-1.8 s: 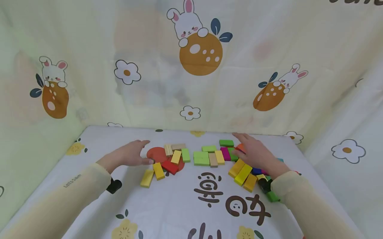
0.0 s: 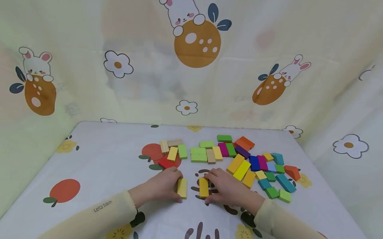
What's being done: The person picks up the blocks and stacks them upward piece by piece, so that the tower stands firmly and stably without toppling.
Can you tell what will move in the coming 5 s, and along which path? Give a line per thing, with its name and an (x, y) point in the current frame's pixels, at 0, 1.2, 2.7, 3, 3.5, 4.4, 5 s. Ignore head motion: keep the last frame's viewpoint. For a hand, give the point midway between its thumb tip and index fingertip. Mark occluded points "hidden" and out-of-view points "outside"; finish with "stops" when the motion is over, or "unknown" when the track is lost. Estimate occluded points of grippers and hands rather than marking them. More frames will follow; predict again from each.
pale yellow block: (182, 188) (189, 190) stops
striped wooden block: (164, 147) (164, 147) (164, 146) (165, 146) (145, 170) (180, 191) (180, 191)
plain wooden block: (211, 156) (211, 156) (210, 156) (210, 155) (213, 175) (208, 192) (207, 193)
left hand: (188, 189) (194, 190) (171, 147) (172, 147) (154, 172) (188, 193) (192, 192)
right hand: (210, 187) (205, 190) (217, 156) (216, 156) (220, 176) (213, 193) (205, 192)

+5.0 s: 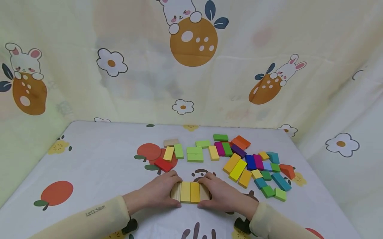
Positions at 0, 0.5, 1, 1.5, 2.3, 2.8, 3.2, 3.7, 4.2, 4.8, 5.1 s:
red block: (163, 165) (163, 165) (163, 165) (163, 165) (163, 165) (177, 171) (184, 174) (181, 176) stops
left hand: (189, 192) (189, 193) (189, 193) (184, 192) (184, 192) (184, 192) (184, 191) (183, 184) stops
right hand: (202, 192) (202, 193) (201, 192) (203, 179) (169, 164) (181, 171) (194, 168) (193, 172) (193, 174) (193, 174) (200, 158)

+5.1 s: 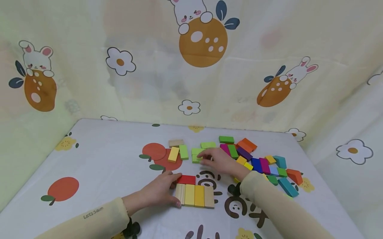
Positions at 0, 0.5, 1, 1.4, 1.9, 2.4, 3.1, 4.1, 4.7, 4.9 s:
light yellow block: (219, 154) (218, 153) (217, 158) (217, 160) (209, 176) (205, 180) stops
right hand: (205, 159) (225, 160) (228, 162) (229, 160) (221, 175) (218, 179) (218, 180) (212, 161) stops

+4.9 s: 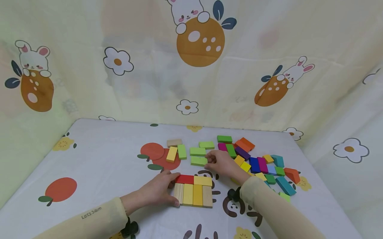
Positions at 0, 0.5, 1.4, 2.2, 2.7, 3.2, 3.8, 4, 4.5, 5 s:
right hand: (211, 161) (216, 165) (220, 182) unknown

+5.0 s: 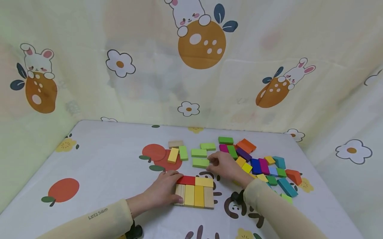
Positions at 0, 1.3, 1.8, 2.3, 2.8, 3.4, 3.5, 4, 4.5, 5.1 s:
light green block: (201, 163) (186, 212) stops
light green block: (199, 153) (199, 153) (199, 153) (199, 153) (199, 153) (199, 162) (198, 162) (214, 188) (218, 214) (205, 213)
right hand: (212, 163) (200, 211) (199, 211) (200, 201) (209, 152) (209, 161) (209, 161) (225, 187) (230, 214) (219, 214)

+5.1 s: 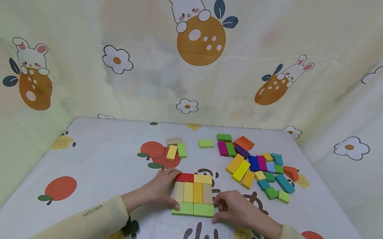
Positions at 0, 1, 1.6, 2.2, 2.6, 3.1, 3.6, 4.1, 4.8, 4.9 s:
light green block: (183, 150) (183, 150) (183, 150) (187, 154) (191, 159) (189, 174) (183, 190) stops
right hand: (218, 211) (220, 199) (193, 150) (195, 154) (199, 158) (197, 173) (193, 189) stops

